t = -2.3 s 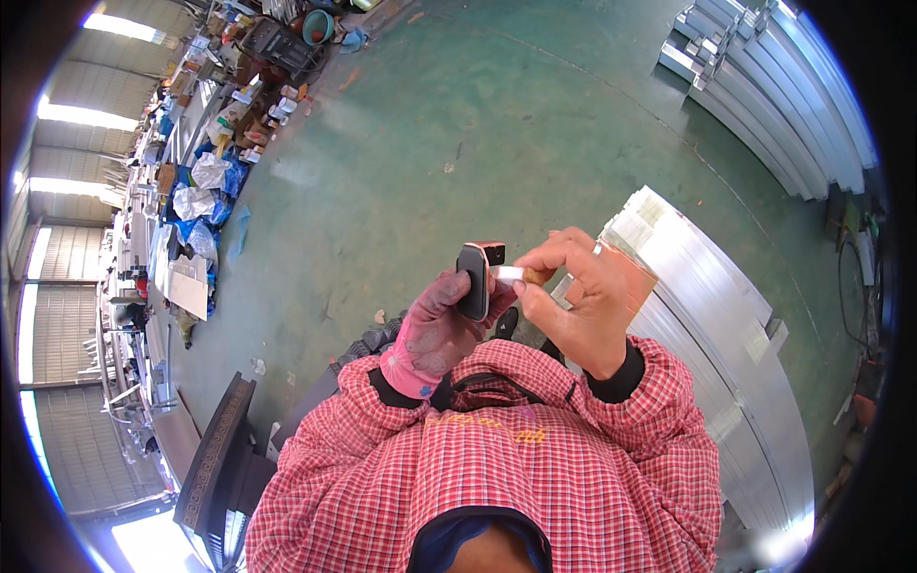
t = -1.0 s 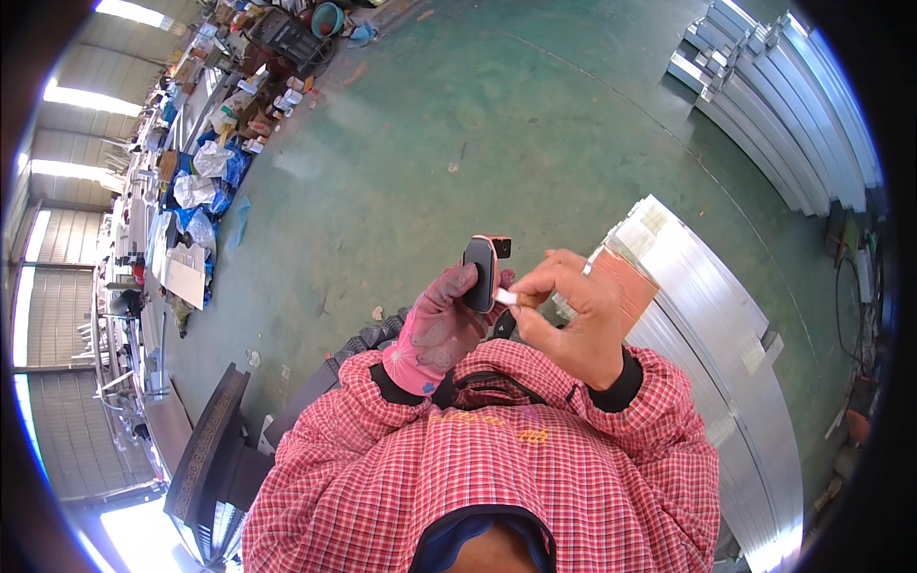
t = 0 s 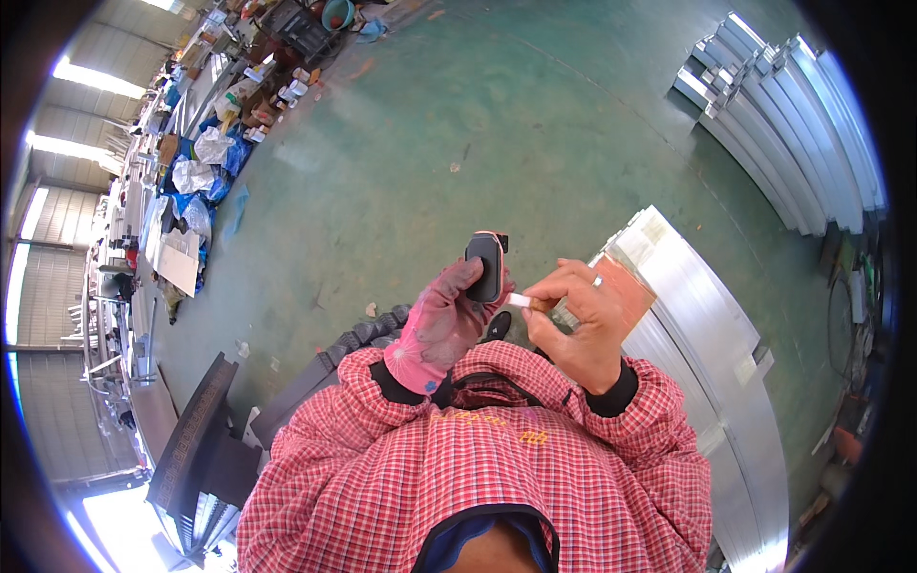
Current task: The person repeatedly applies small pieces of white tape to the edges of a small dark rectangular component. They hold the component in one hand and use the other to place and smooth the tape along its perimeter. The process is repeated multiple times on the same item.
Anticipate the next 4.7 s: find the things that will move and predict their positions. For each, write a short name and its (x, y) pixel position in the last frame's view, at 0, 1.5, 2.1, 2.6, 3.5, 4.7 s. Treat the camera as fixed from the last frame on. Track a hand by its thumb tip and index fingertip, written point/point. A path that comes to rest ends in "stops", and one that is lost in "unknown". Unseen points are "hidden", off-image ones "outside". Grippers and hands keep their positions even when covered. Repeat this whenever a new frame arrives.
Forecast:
small white-tipped applicator stick: (521, 301) (535, 266) (548, 270) (537, 275) stops
left hand: (466, 265)/(485, 257) (486, 281)/(495, 267) (486, 272)/(488, 264) stops
right hand: (534, 311)/(534, 301) (541, 277)/(544, 266) (552, 278)/(553, 264) (545, 284)/(539, 269) stops

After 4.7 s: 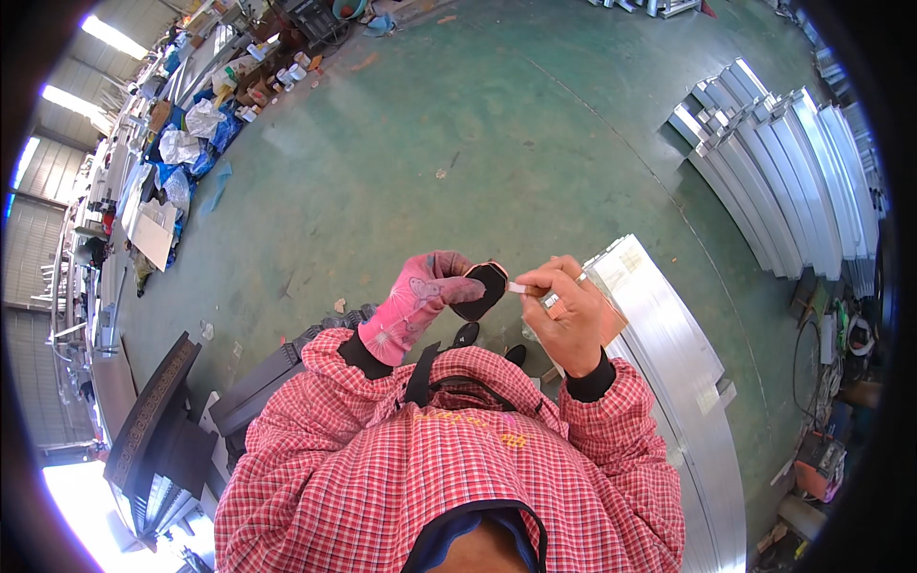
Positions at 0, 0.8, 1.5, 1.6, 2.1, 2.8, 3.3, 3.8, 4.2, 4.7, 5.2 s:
small black rounded component with copper edge: hidden (467, 289) (453, 290) (456, 289) (468, 287) (494, 293) (493, 293) (493, 294) (494, 293) (493, 290) (493, 285)
small white-tipped applicator stick: (519, 288) (609, 323) (581, 334) (581, 334) (595, 327) (533, 305) (528, 301) stops
right hand: (527, 297)/(523, 283) (606, 322)/(610, 323) (581, 335)/(583, 334) (581, 335)/(583, 334) (591, 327)/(595, 327) (534, 313)/(536, 297) (531, 311)/(531, 295) stops

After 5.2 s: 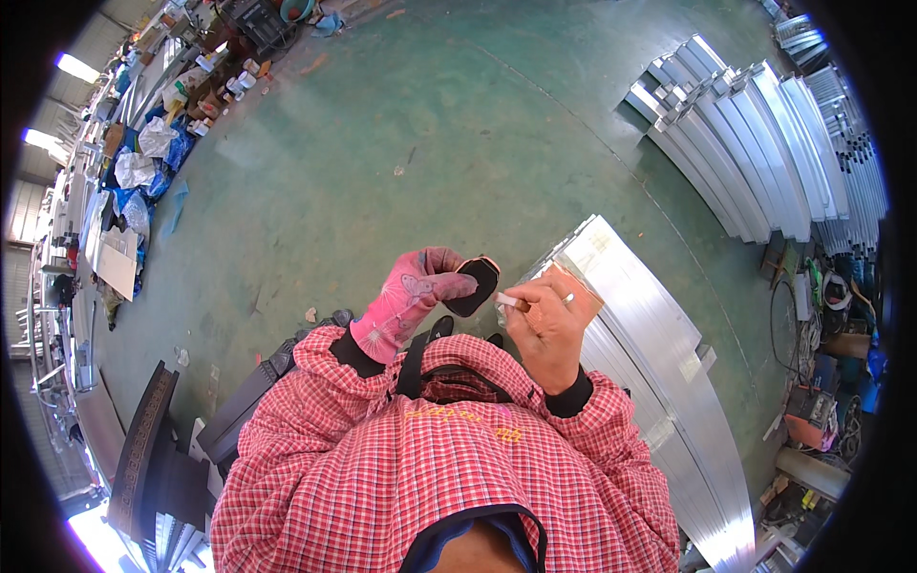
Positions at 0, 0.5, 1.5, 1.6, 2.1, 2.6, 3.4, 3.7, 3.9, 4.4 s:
right hand: (512, 309)/(513, 296) (510, 308)/(512, 293) (511, 306)/(512, 292) (509, 308)/(510, 295) (508, 308)/(512, 295) (508, 308)/(510, 296) (500, 314)/(504, 301) (502, 315)/(506, 302) (502, 313)/(505, 301) (501, 325)/(501, 313)

